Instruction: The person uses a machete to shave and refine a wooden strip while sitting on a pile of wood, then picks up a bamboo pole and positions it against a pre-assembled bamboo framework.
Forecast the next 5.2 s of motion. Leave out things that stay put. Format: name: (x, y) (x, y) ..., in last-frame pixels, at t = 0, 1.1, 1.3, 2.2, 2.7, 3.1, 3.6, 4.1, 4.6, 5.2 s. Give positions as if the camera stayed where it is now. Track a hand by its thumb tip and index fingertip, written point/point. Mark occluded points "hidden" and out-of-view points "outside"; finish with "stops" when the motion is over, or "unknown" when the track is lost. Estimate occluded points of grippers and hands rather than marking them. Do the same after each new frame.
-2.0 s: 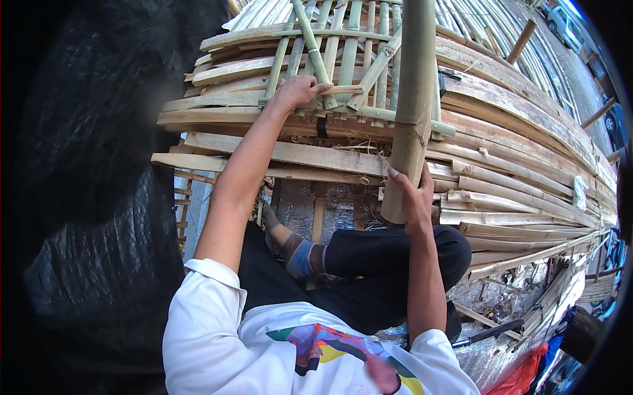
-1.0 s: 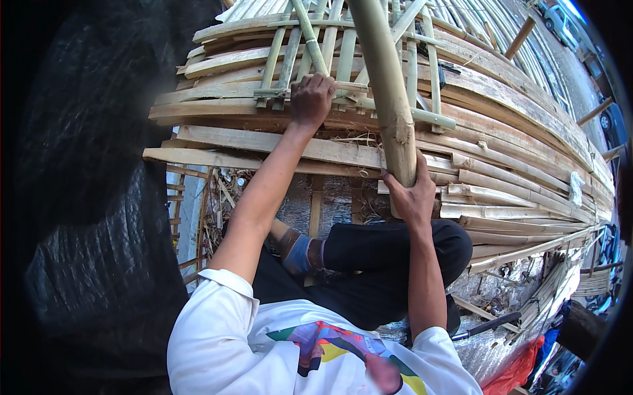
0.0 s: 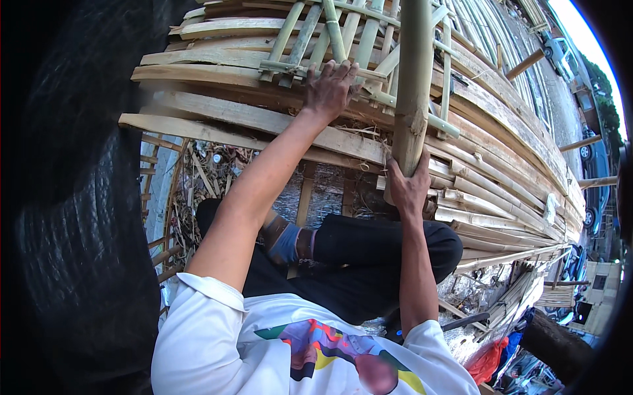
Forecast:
thick bamboo pole section: (412, 84) (401, 79) (422, 76) (392, 83) (386, 84) (384, 89) (390, 85) (466, 81) (455, 105) (455, 105)
left hand: (360, 85)/(355, 65) (360, 90)/(354, 65) (360, 91)/(355, 65) (369, 98)/(363, 70) (371, 103)/(363, 68) (370, 102)/(363, 68) (371, 101)/(363, 68) (368, 105)/(363, 71) (363, 105)/(358, 73) (359, 103)/(358, 71)
right hand: (389, 159)/(416, 144) (384, 149)/(414, 137) (397, 139)/(429, 128) (377, 160)/(411, 137) (378, 159)/(412, 139) (379, 158)/(412, 138) (379, 154)/(415, 137) (449, 126)/(474, 126) (366, 82)/(372, 77) (367, 85)/(379, 71)

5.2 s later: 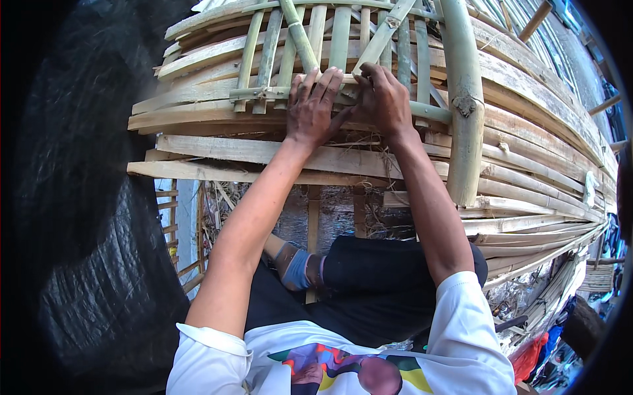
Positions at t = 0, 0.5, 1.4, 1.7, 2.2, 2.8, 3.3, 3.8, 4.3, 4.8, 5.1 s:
short thin wooden strip: (347, 79) (347, 78) (337, 85) (321, 88) (283, 149) (318, 177) (271, 198) (255, 182) (252, 183) (246, 181) (275, 169)
short thin wooden strip: hidden hidden (333, 89) (319, 93) (276, 151) (271, 181) (265, 189) hidden hidden hidden hidden
left hand: (352, 109)/(340, 73) (353, 109)/(340, 72) (338, 88)/(330, 73) (313, 87)/(304, 82) (283, 155)/(283, 143) (269, 183)/(266, 170) (266, 194)/(266, 183) (274, 191)/(270, 188) (264, 189)/(245, 179) (246, 186)/(237, 169) (263, 183)/(265, 174)
right hand: (354, 87)/(363, 67) (358, 74)/(365, 70) (415, 90)/(410, 94) (407, 94)/(402, 97) (347, 130)/(338, 129) (320, 152)/(313, 152) (271, 174)/(276, 180) (266, 186)/(272, 182) (263, 190)/(270, 183) (254, 184)/(261, 180) (281, 190)/(277, 173)

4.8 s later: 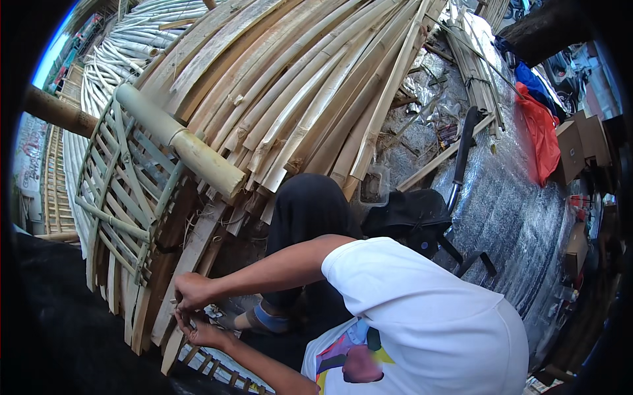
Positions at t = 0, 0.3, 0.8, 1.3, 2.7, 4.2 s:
short thin wooden strip: (181, 314) (172, 296) (155, 253) hidden hidden hidden
long narrow wooden slat: (443, 156) (443, 156) (443, 156) (443, 156) (443, 156) (453, 101)
left hand: (186, 316)/(175, 313) (189, 305)/(188, 298) (235, 297)/(226, 296) (236, 296)/(225, 294) (235, 309)/(227, 305) (241, 308)/(233, 305)
right hand: (181, 312)/(184, 305) (192, 299)/(186, 293) (154, 253)/(142, 247) (158, 230)/(147, 212) (347, 157)/(344, 145) (435, 105)/(436, 107)

